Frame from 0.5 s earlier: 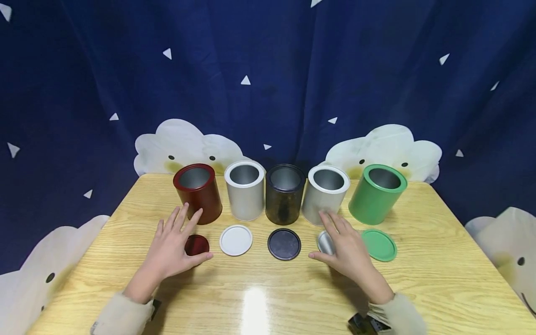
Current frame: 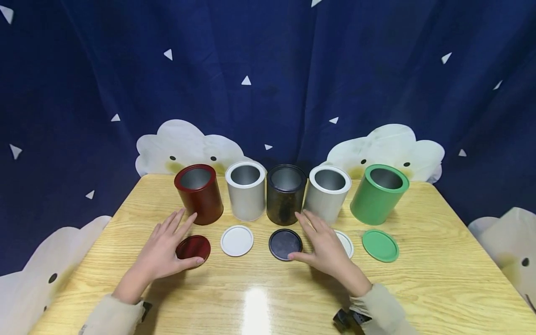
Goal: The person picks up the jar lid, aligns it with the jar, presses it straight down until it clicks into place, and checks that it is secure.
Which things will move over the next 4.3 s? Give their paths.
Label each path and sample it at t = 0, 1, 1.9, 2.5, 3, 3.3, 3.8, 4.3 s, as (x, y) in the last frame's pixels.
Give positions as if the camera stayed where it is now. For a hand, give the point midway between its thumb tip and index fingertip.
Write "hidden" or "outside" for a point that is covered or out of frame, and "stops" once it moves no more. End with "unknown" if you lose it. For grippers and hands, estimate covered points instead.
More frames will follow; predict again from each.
left hand: (202, 237) (185, 243) (181, 248) (184, 252) (184, 253) stops
right hand: (294, 234) (243, 239) (219, 245) (211, 249) (210, 251) (208, 252) stops

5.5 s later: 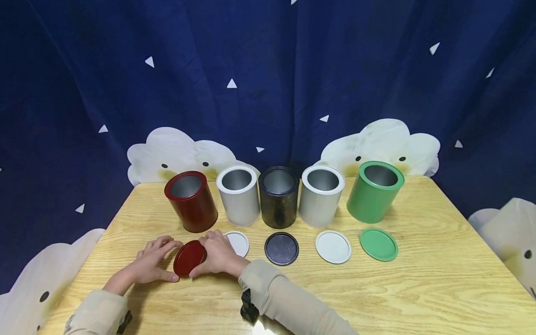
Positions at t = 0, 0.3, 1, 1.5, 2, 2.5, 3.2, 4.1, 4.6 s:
dark red round lid: (189, 258) (190, 257) (186, 247) (184, 241) (183, 237) (181, 234) (180, 214) (181, 195) (182, 184)
left hand: (185, 261) (185, 260) (180, 251) (177, 245) (177, 240) (174, 235) (168, 218) (171, 200) (174, 188)
right hand: (196, 258) (196, 256) (196, 248) (194, 242) (193, 239) (192, 234) (190, 214) (194, 193) (192, 186)

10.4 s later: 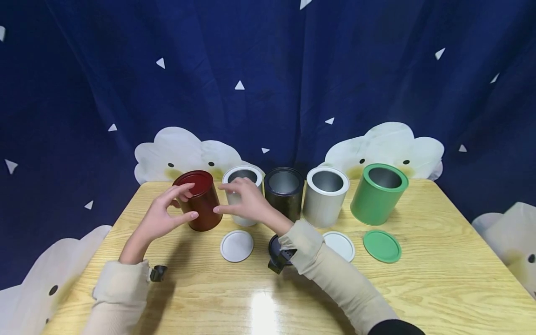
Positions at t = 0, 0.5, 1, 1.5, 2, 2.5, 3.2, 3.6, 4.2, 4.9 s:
left hand: (198, 200) (205, 211) (218, 221) (226, 232) (228, 241) (229, 246) (231, 246) (231, 247) (233, 247) (232, 241)
right hand: (219, 199) (229, 209) (242, 219) (248, 230) (250, 241) (249, 245) (248, 247) (247, 247) (247, 244) (248, 239)

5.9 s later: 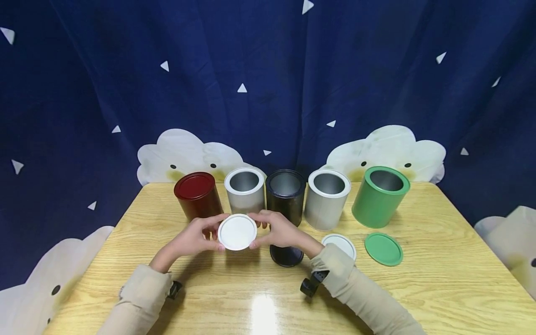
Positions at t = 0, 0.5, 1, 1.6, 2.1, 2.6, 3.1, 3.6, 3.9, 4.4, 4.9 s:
white round lid: (237, 232) (238, 221) (238, 212) (239, 199) (240, 190) (244, 180) (247, 176) (245, 176) (244, 177) stops
left hand: (231, 233) (227, 222) (227, 215) (229, 202) (231, 193) (236, 184) (239, 180) stops
right hand: (251, 231) (250, 222) (250, 215) (251, 203) (252, 195) (256, 183) (259, 177) stops

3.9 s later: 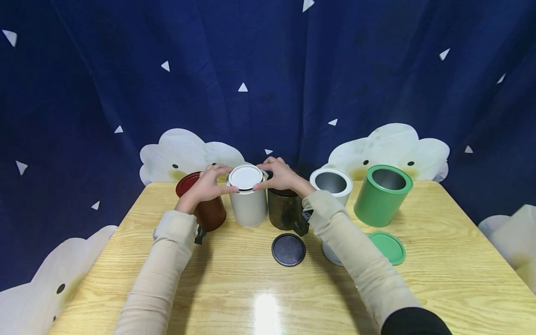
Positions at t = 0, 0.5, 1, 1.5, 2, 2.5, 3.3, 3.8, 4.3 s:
left hand: (238, 179) (238, 180) (239, 179) (239, 181) (238, 182) (238, 182) (236, 185) (242, 194) (249, 208)
right hand: (257, 178) (258, 179) (258, 178) (257, 178) (258, 178) (258, 178) (268, 181) (283, 191) (296, 203)

